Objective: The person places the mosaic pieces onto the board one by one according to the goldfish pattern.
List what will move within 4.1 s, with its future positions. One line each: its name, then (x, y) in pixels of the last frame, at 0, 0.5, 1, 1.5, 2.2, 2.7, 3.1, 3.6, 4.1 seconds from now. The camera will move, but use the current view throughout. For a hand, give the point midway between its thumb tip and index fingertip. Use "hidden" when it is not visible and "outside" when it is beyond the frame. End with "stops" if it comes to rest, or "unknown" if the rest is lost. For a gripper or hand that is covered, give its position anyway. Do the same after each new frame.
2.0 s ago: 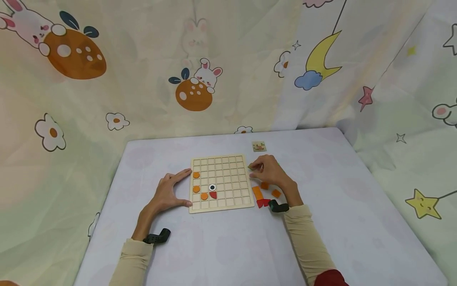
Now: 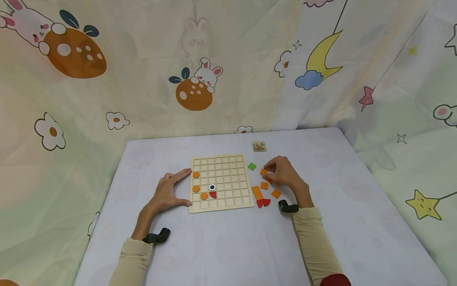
orange square tile: (264, 172) (263, 172) (263, 172) (259, 172) (252, 174) (248, 176) (243, 176) (240, 177) (234, 178)
right hand: (265, 174) (265, 174) (265, 173) (261, 174) (253, 177) (249, 177) (245, 178) (241, 178) (236, 179)

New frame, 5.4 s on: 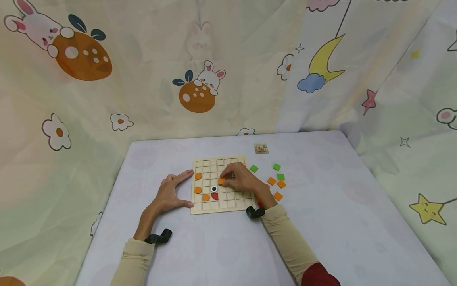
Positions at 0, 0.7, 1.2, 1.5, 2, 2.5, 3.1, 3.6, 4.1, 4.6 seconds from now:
right hand: (222, 183) (215, 181) (215, 182) (215, 182) (215, 182) (214, 182) (220, 179) (243, 179) (258, 187) (267, 195)

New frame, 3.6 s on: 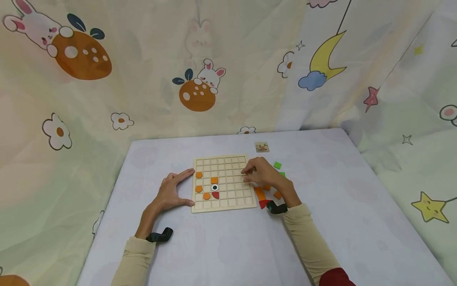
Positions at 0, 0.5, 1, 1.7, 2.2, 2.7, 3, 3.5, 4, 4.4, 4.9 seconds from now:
red quarter-circle tile: (268, 202) (268, 202) (268, 202) (268, 202) (269, 202) (271, 199) (270, 197) (268, 191) (262, 194) (261, 194) (259, 190)
right hand: (244, 178) (259, 186) (267, 193) (270, 205) (270, 207) (271, 205) (271, 201) (268, 193) (265, 192) (263, 196) (262, 192)

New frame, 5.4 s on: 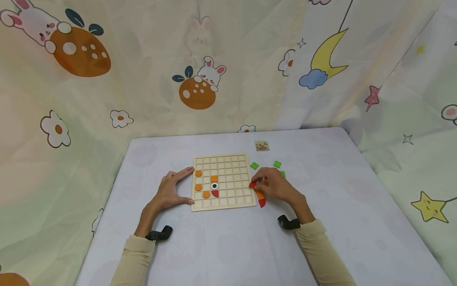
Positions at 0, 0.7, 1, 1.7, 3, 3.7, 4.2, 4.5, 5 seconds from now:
red quarter-circle tile: (253, 184) (244, 180) (239, 178) (232, 176) (218, 172) (214, 172) stops
right hand: (255, 186) (246, 182) (241, 179) (232, 177) (218, 172) (214, 172) stops

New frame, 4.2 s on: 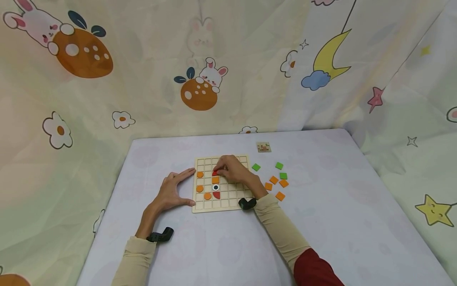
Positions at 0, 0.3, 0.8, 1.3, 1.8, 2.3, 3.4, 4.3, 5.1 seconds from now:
right hand: (216, 172) (216, 173) (216, 174) (218, 173) (232, 172) (247, 173) (265, 177) (270, 186) (271, 188)

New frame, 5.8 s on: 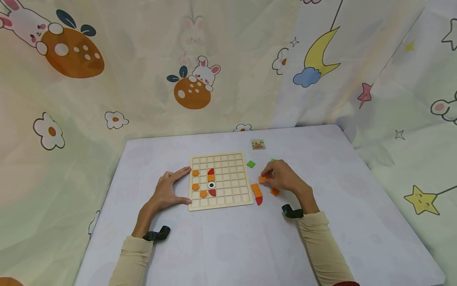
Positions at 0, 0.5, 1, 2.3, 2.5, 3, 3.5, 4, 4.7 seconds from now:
orange square tile: (263, 180) (261, 179) (258, 180) (248, 183) (246, 183) (241, 183) (234, 186) (227, 189) (221, 191)
right hand: (264, 181) (263, 180) (260, 182) (250, 184) (248, 185) (242, 186) (234, 189) (228, 192) (223, 194)

